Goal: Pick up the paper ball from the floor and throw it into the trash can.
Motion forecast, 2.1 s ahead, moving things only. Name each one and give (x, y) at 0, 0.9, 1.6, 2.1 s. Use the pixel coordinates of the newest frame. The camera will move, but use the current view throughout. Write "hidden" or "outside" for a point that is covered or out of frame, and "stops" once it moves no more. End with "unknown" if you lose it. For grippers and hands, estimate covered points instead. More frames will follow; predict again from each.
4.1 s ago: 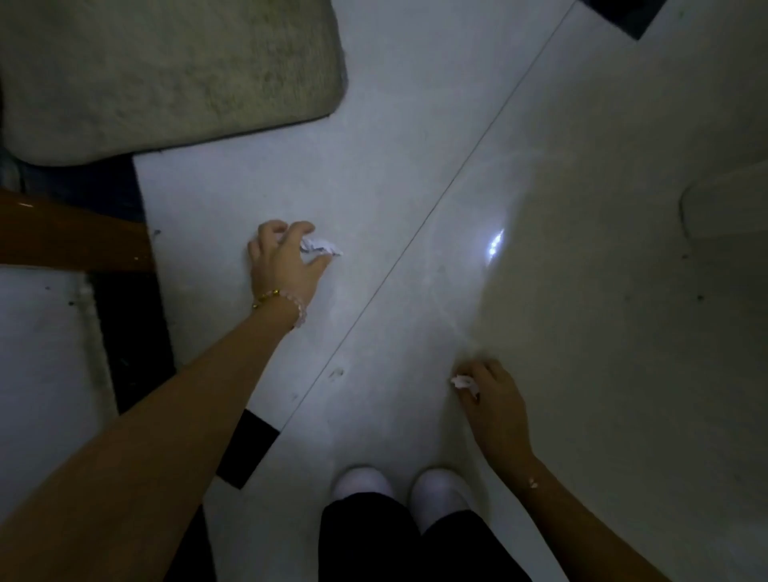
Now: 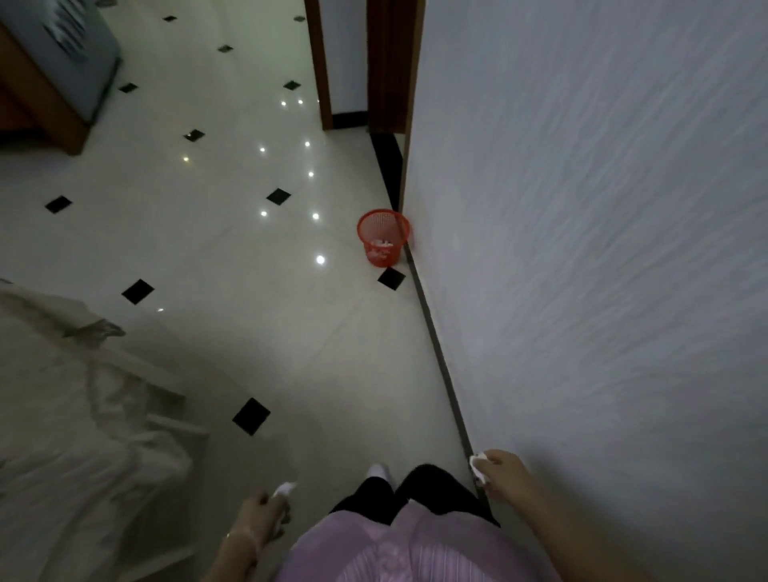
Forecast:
crumpled white paper ball: hidden (297, 257) (360, 179) hidden
crumpled white paper ball: hidden (408, 185) (390, 184) hidden

